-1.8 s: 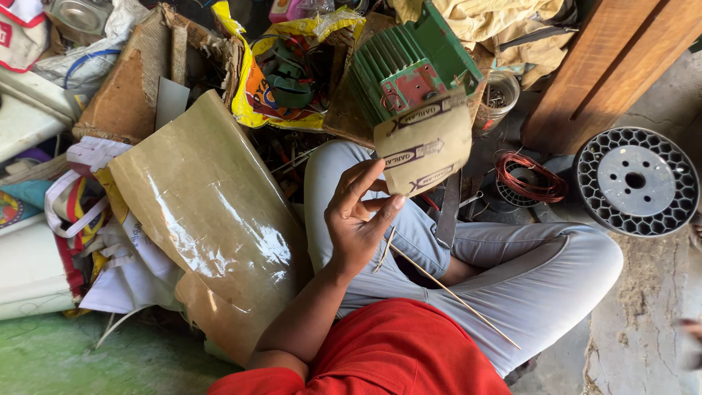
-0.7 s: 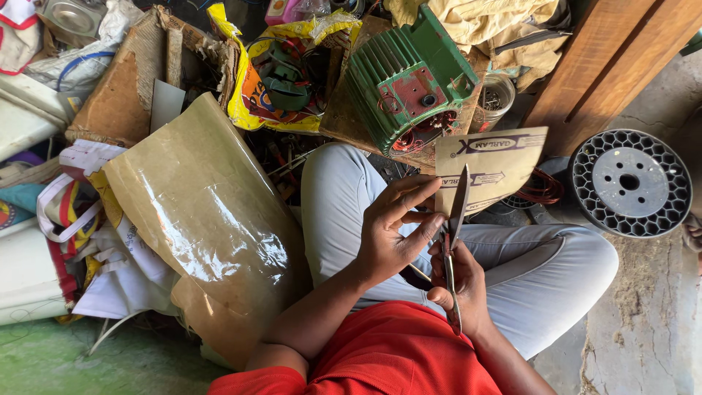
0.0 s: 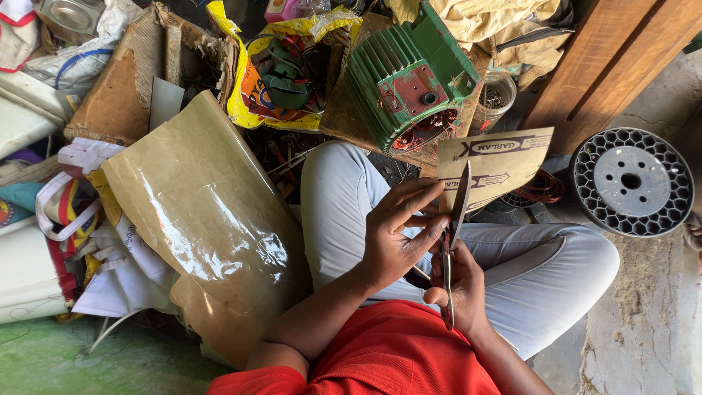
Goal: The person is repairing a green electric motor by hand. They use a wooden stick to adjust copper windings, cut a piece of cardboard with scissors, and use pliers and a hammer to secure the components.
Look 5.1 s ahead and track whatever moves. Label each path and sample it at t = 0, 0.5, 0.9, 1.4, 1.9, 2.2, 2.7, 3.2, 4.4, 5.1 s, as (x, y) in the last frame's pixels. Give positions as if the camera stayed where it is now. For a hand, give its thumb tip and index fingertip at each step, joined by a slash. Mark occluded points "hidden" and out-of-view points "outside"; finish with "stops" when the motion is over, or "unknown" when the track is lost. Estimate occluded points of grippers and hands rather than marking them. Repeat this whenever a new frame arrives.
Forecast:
printed tan insulation card: (490, 167) (486, 164) (489, 174) (494, 181) (485, 184) (489, 189) (483, 189) (471, 207) stops
narrow tan insulation strip: hidden hidden hidden hidden hidden hidden (445, 224) (442, 221) (412, 199) (416, 201)
left hand: (444, 220)/(442, 184) (445, 222)/(446, 179) (446, 225)/(447, 182) (449, 232)/(453, 190) (446, 219)/(448, 182) (447, 223)/(450, 183) (443, 227)/(449, 188) (437, 229)/(439, 191) (427, 230)/(407, 184) (426, 234)/(410, 190)
right hand: (435, 300)/(431, 251) (430, 299)/(430, 253) (431, 297)/(431, 254) (439, 294)/(434, 253) (431, 293)/(431, 255) (434, 291)/(434, 254) (434, 293)/(431, 258) (436, 293)/(436, 263) (432, 315)/(459, 251) (436, 318)/(462, 254)

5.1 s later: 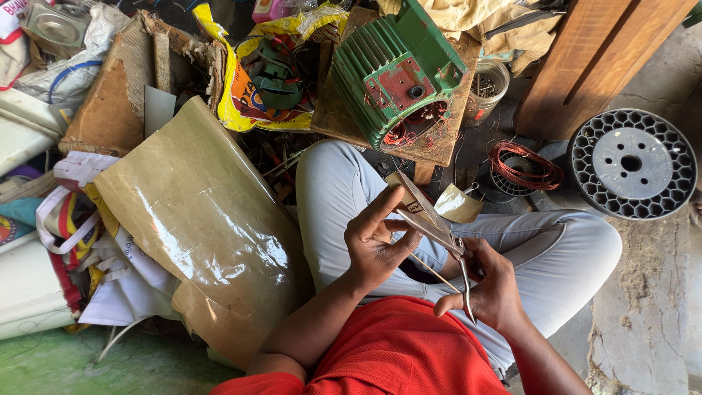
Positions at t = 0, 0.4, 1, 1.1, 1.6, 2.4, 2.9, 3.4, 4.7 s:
large metal scissors: (454, 245) (450, 228) (451, 232) (451, 232) (452, 234) (450, 234) (451, 234) (452, 233) (446, 232)
narrow tan insulation strip: (407, 197) (419, 191) (421, 191) (421, 192) (422, 200) (412, 199) (410, 199) (418, 208) (416, 211)
left hand: (419, 230)/(399, 187) (427, 212)/(409, 169) (423, 209)/(408, 176) (423, 209)/(407, 176) (425, 214)/(409, 180) (413, 207)/(388, 183) (414, 209)/(387, 200) (418, 213)/(393, 198) (425, 219)/(396, 207)
right hand: (435, 313)/(459, 248) (428, 287)/(455, 232) (426, 289)/(458, 238) (426, 289)/(457, 239) (424, 290)/(459, 236) (422, 290)/(459, 235) (422, 289)/(459, 234) (424, 288)/(459, 233) (417, 294)/(453, 232)

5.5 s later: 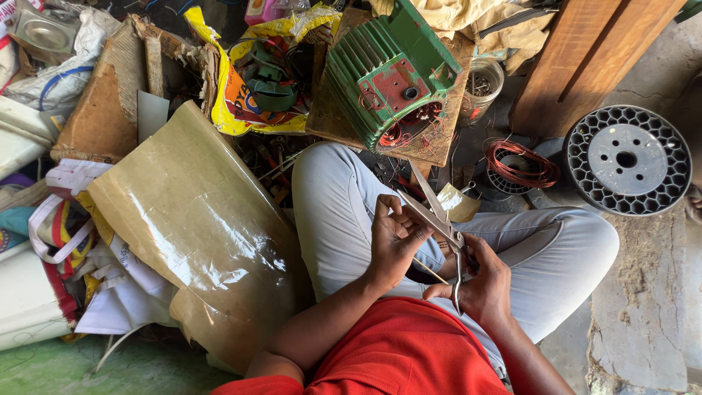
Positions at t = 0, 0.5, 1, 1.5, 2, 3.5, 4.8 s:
large metal scissors: (454, 237) (472, 228) (451, 235) (448, 233) (449, 234) (459, 233) (463, 241)
narrow tan insulation strip: (421, 219) (426, 224) (411, 207) (411, 209) (417, 211) (428, 244) (400, 233)
left hand: (431, 226)/(404, 213) (414, 206)/(393, 198) (418, 214)/(393, 207) (422, 218)/(396, 217) (423, 222)/(396, 218) (430, 227)/(402, 200) (428, 238)/(417, 195)
right hand: (422, 297)/(460, 239) (447, 272)/(467, 238) (423, 284)/(461, 235) (417, 286)/(459, 233) (413, 286)/(458, 234) (426, 287)/(465, 229) (438, 294)/(470, 230)

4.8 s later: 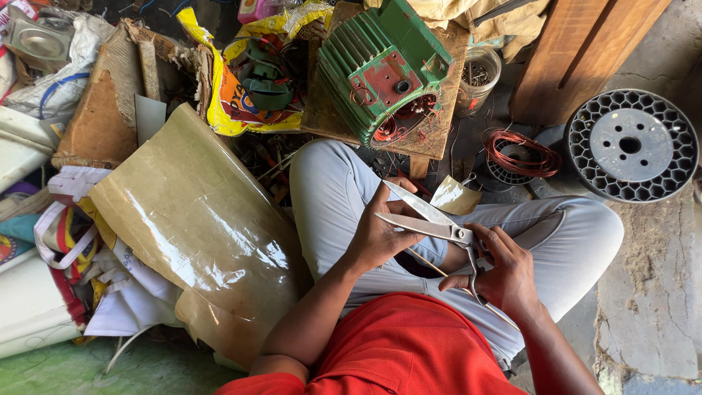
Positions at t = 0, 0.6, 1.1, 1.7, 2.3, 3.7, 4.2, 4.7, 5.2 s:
large metal scissors: (461, 235) (481, 240) (509, 258) stops
narrow tan insulation strip: (399, 228) (375, 211) (416, 205) (431, 217) (425, 228) (425, 227) (421, 225) (431, 234) (433, 229)
left hand: (427, 233)/(414, 190) (379, 200)/(377, 182) (411, 214)/(403, 195) (430, 230)/(422, 202) (434, 239)/(427, 209) (415, 229)/(405, 189) (420, 233)/(410, 196) (421, 237)/(414, 200) (420, 231)/(415, 196)
right hand: (440, 288)/(469, 223) (484, 276)/(503, 243) (438, 260)/(444, 235) (431, 229)/(437, 225) (436, 239)/(444, 232) (444, 243)/(456, 234) (425, 241)/(431, 224) (431, 243)/(436, 236) (442, 232)/(441, 232)

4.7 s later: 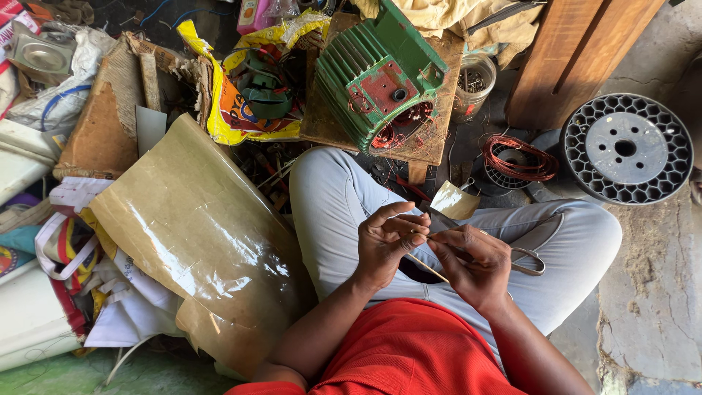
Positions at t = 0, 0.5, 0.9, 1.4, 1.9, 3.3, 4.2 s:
narrow tan insulation strip: (430, 236) (432, 231) (435, 234) (467, 217) (431, 235) stops
left hand: (421, 239)/(413, 203) (419, 233)/(414, 198) (423, 236)/(411, 215) (358, 202)/(337, 209) (423, 239)/(420, 231) (428, 243)/(423, 238) (413, 241)/(407, 234)
right hand: (431, 245)/(435, 237) (441, 233)/(440, 233) (432, 242)/(438, 227) (477, 231)/(474, 226) (441, 243)/(441, 235) (447, 248)/(451, 237) (450, 252)/(455, 236)

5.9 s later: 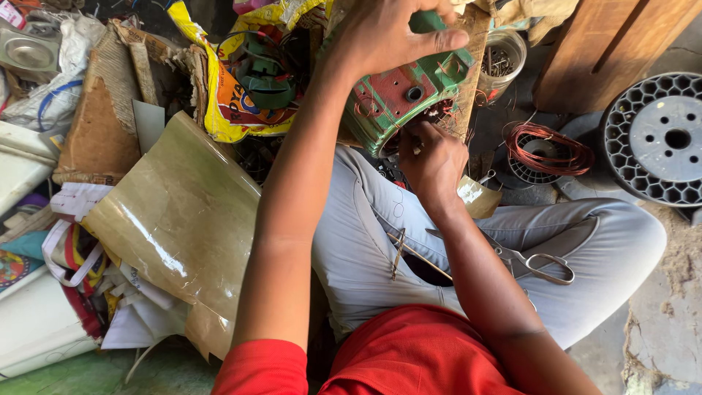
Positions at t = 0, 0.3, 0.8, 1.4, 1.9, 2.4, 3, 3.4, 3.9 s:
green electric motor: (401, 79) (393, 81) (387, 85) stops
left hand: (465, 43)/(441, 20) (454, 49)/(422, 23) (430, 46)/(393, 28) (434, 41)/(397, 22) (428, 41)/(394, 24) (430, 43)/(397, 23) (430, 47)/(394, 28) (432, 44)/(396, 25) (425, 42)/(393, 24)
right hand: (403, 133)/(409, 132) (403, 138)/(405, 131) (405, 128)/(407, 119) (408, 130)/(410, 122) (404, 127)/(408, 118) (405, 129)/(410, 126) stops

